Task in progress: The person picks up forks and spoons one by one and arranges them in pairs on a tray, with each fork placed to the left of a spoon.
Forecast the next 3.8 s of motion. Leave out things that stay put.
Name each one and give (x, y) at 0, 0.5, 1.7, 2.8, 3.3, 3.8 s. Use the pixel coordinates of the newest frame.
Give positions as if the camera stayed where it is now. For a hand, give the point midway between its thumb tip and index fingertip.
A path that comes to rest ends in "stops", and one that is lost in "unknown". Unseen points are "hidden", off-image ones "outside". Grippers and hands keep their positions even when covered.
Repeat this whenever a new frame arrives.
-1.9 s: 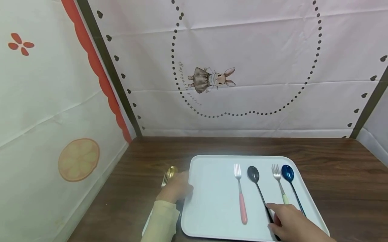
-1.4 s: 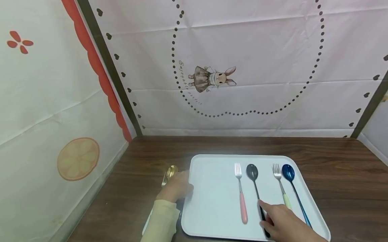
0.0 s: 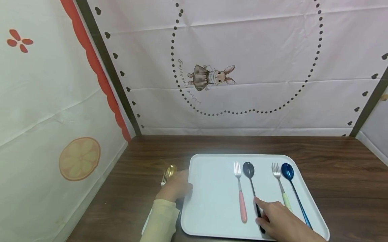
right hand: (246, 209) (249, 205) (267, 197) (283, 191) (286, 188) (289, 183)

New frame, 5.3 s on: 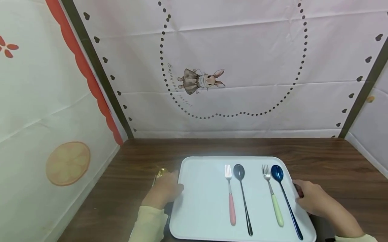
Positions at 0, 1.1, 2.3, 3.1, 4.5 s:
fork with light blue handle: (153, 184) hidden hidden (153, 191) (157, 191)
left hand: (172, 178) (166, 177) (155, 183) (145, 195) (153, 182)

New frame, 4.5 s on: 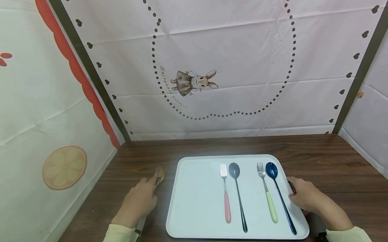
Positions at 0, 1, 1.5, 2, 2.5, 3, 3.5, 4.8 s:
fork with light blue handle: (153, 192) (161, 192) (166, 192) (171, 192) (174, 192) (177, 192) (180, 194) hidden
left hand: (149, 183) (158, 181) (164, 179) (168, 180) (170, 179) (173, 183) (173, 190) unknown

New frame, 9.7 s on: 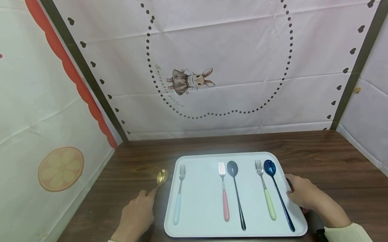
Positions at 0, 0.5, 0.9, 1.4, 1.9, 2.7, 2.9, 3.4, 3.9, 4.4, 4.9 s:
gold long-handled spoon: (158, 186) (162, 186) (164, 184) (169, 183) (172, 183) (180, 183) (182, 184) (184, 184) (185, 184) (187, 185) (192, 186)
left hand: (145, 199) (149, 197) (151, 195) (155, 195) (159, 195) (165, 195) (168, 193) (171, 194) (173, 195) (177, 193) (182, 192)

